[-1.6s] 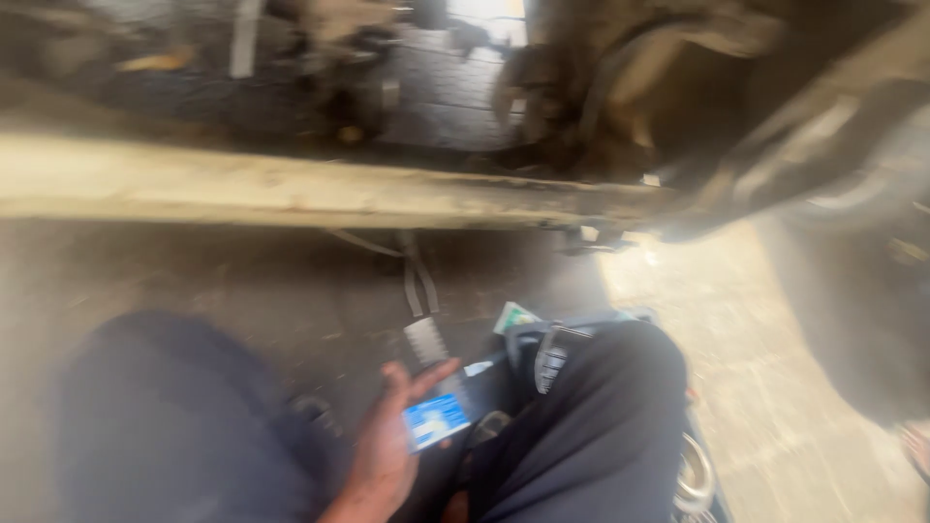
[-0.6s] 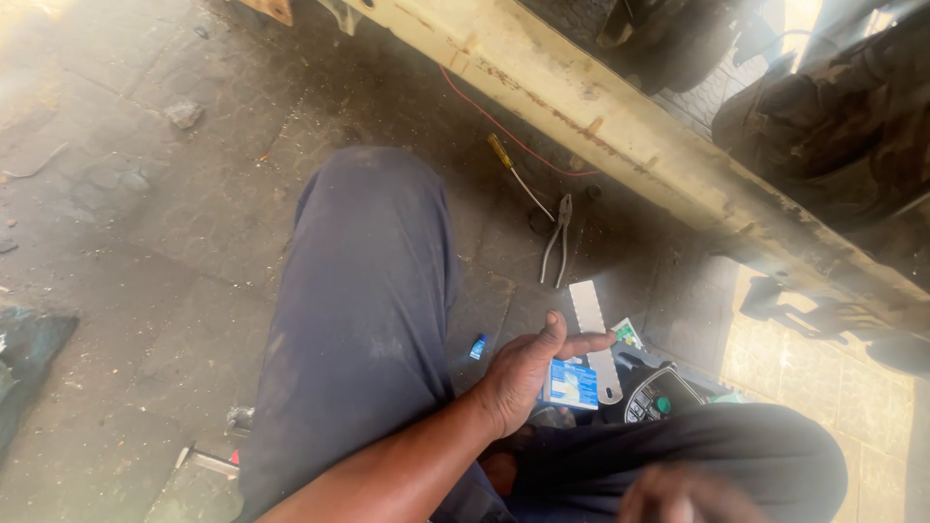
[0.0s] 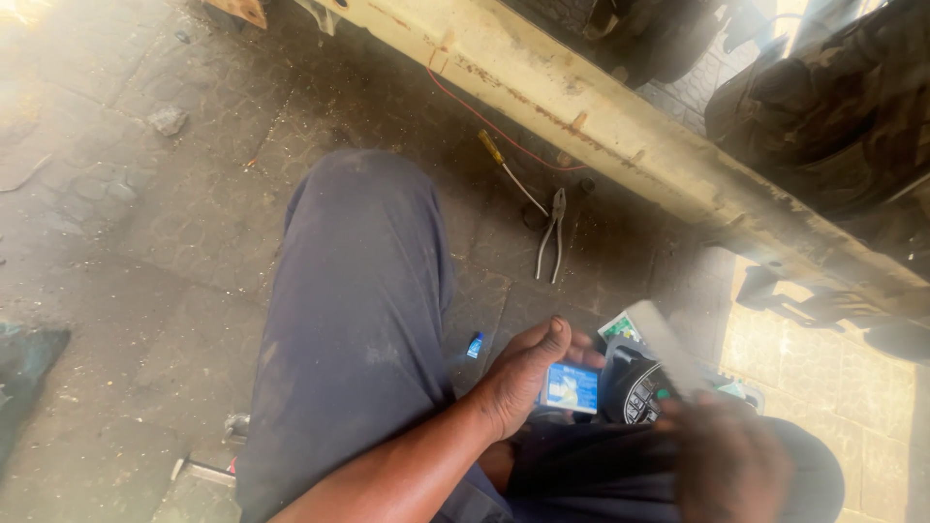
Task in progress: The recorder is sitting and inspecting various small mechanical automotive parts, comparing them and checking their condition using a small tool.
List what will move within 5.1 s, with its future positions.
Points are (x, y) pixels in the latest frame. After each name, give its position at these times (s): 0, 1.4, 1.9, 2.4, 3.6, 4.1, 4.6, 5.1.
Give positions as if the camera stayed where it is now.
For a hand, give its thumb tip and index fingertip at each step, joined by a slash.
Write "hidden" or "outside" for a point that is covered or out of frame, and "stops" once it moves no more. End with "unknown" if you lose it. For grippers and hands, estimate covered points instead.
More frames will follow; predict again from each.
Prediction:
small blue card with paste: (571, 388) (561, 384) stops
flat serrated metal blade: (674, 357) (631, 416) (661, 432) (606, 454) (607, 443) (630, 440) (626, 429) (629, 422)
left hand: (557, 319)/(594, 349) (545, 322)/(580, 344) (548, 326)/(574, 343) (538, 322)/(566, 343) (535, 322)/(557, 334) (535, 317)/(557, 332) (542, 329)/(560, 341) (545, 325)/(558, 336)
right hand: (708, 405)/(690, 394) (650, 417)/(647, 402) (673, 437)/(674, 420) (605, 456)/(607, 428) (600, 446)/(597, 412) (619, 441)/(626, 400) (625, 438)/(633, 402) (647, 439)/(647, 408)

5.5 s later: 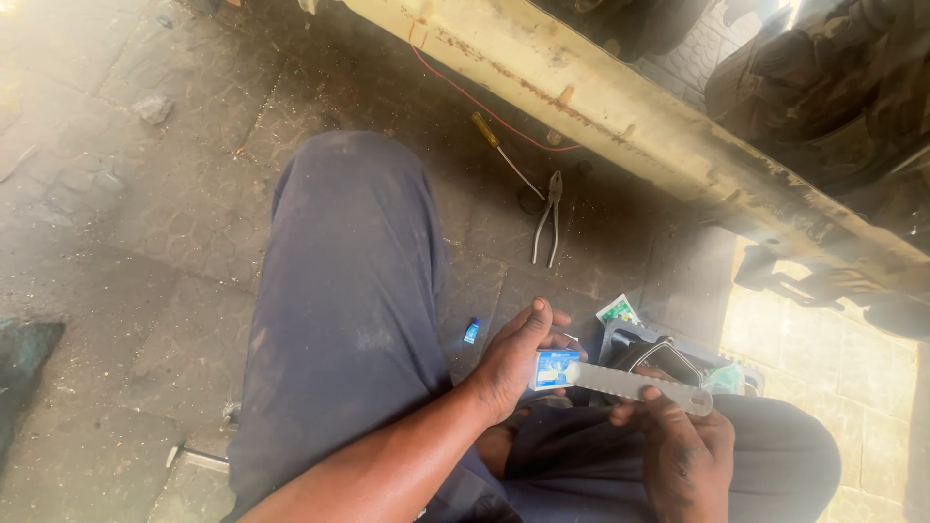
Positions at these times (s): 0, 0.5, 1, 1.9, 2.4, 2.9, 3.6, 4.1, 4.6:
small blue card with paste: (555, 369) (553, 377) (552, 397) (556, 382) (554, 380) (552, 379) (553, 372) stops
flat serrated metal blade: (641, 389) (631, 380) (616, 381) (645, 400) (630, 387) (622, 389) (611, 386) (580, 424) (573, 429)
left hand: (536, 299)/(567, 321) (537, 300)/(574, 339) (548, 309)/(579, 366) (539, 301)/(573, 348) (539, 303)/(572, 346) (541, 304)/(573, 348) (536, 306)/(566, 338) (533, 298)/(562, 329) (534, 298)/(563, 328)
right hand: (657, 387)/(639, 376) (639, 382)/(627, 367) (632, 386)/(616, 373) (657, 400)/(640, 386) (640, 390)/(631, 386) (634, 391)/(623, 387) (627, 391)/(618, 385) (579, 434)/(575, 399) (573, 443)/(567, 403)

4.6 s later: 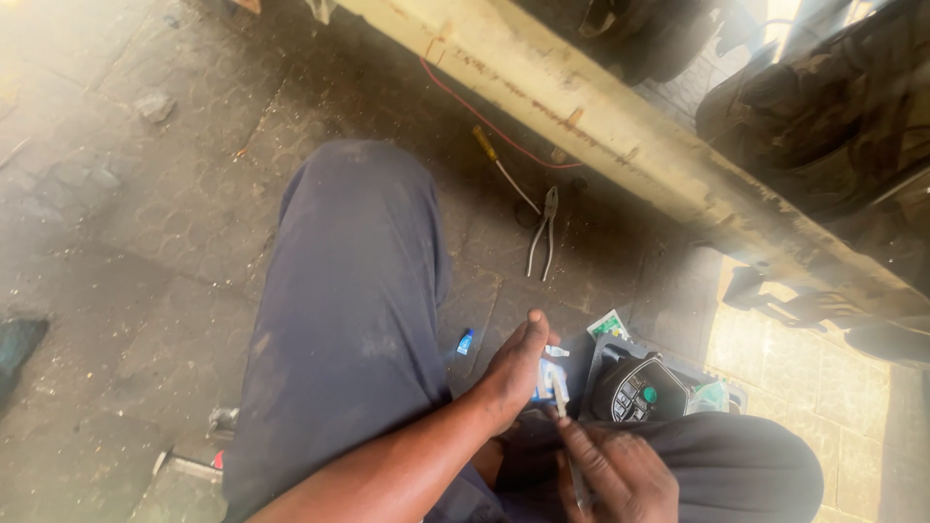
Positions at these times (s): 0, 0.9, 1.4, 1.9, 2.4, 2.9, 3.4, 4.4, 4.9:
flat serrated metal blade: (571, 443) (597, 439) (564, 438) (555, 441) (567, 452) (639, 414) (615, 407) (612, 426) (621, 425)
left hand: (533, 313)/(560, 343) (526, 317)/(550, 341) (524, 318)/(548, 343) (528, 315)/(551, 340) (532, 319)/(553, 337) (549, 321)/(567, 343) (549, 323)/(567, 347) (542, 321)/(558, 338) (550, 327)/(554, 343)
right hand: (570, 458)/(566, 417) (587, 449)/(586, 407) (563, 460)/(562, 412) (551, 465)/(551, 424) (574, 468)/(566, 429) (655, 417)/(641, 400) (642, 414)/(623, 413) (612, 434)/(615, 404) (619, 430)/(624, 396)

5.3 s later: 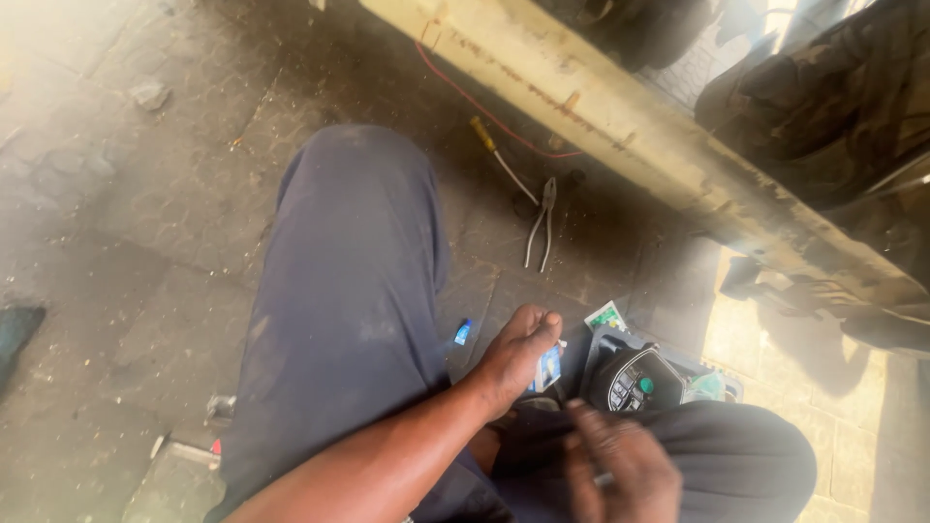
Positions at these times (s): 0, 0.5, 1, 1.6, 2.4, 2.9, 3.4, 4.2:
small blue card with paste: (546, 369) (549, 367) (549, 369) (554, 369) (549, 362) (549, 364) (561, 377) (557, 397)
flat serrated metal blade: (581, 429) (563, 426) (569, 432) (621, 416) (578, 423) (566, 420) (643, 407) (629, 394)
left hand: (558, 316)/(561, 328) (554, 311)/(559, 321) (556, 313)/(559, 323) (550, 314)/(554, 329) (544, 309)/(552, 325) (543, 310)/(551, 329) (547, 307)/(566, 328) (554, 312)/(577, 365)
right hand: (576, 442)/(577, 402) (565, 445)/(565, 407) (572, 449)/(571, 414) (614, 420)/(621, 387) (576, 429)/(575, 411) (570, 444)/(569, 404) (668, 408)/(646, 401) (645, 394)/(626, 381)

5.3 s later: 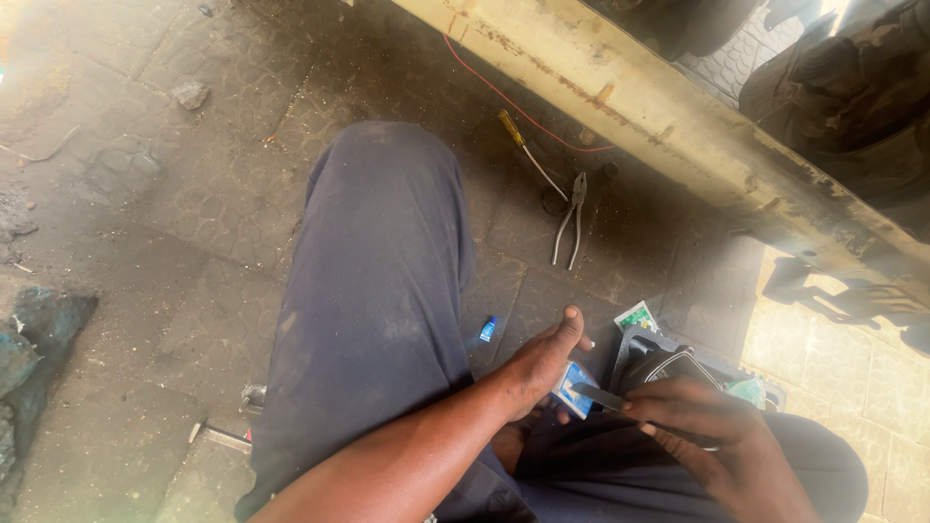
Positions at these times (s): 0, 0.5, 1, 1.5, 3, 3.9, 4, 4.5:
small blue card with paste: (577, 389) (581, 376) (574, 371) (576, 366) (570, 372) stops
flat serrated metal blade: (639, 413) (668, 404) (636, 391) (651, 422) (623, 417) (627, 429) (616, 424) (587, 428)
left hand: (570, 307)/(589, 351) (565, 302)/(588, 330) (562, 301)/(586, 329) (559, 297)/(582, 324) (564, 307)/(575, 327) (560, 299)/(573, 314) (559, 306)/(570, 320) (565, 307)/(576, 333)
right hand: (652, 441)/(628, 408) (679, 402)/(664, 390) (645, 390)/(637, 384) (645, 422)/(648, 391) (626, 422)/(629, 394) (613, 430)/(615, 398) (609, 425)/(608, 390) (586, 442)/(586, 407)

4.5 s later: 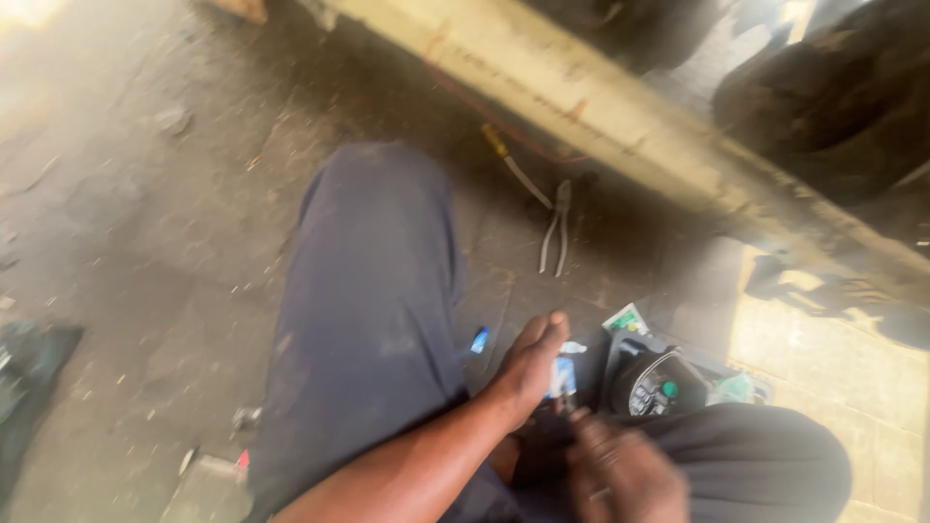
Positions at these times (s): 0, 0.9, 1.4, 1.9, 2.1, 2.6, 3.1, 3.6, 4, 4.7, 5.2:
flat serrated metal blade: (583, 436) (639, 403) (617, 407) (601, 432) (575, 433) (572, 433) (573, 430) (585, 430) (583, 422) (612, 420) (600, 422)
left hand: (556, 316)/(569, 340) (564, 318)/(573, 337) (561, 313)/(566, 331) (546, 306)/(568, 326) (540, 308)/(562, 325) (540, 308)/(560, 326) (540, 308)/(558, 320) (542, 306)/(555, 313) (539, 311)/(554, 321) stops
right hand: (583, 450)/(582, 415) (661, 409)/(643, 399) (636, 415)/(619, 400) (599, 441)/(600, 405) (585, 443)/(585, 403) (572, 453)/(571, 411) (570, 450)/(572, 407) (589, 443)/(584, 405) (590, 444)/(581, 398) (606, 431)/(608, 397) (604, 435)/(597, 394)

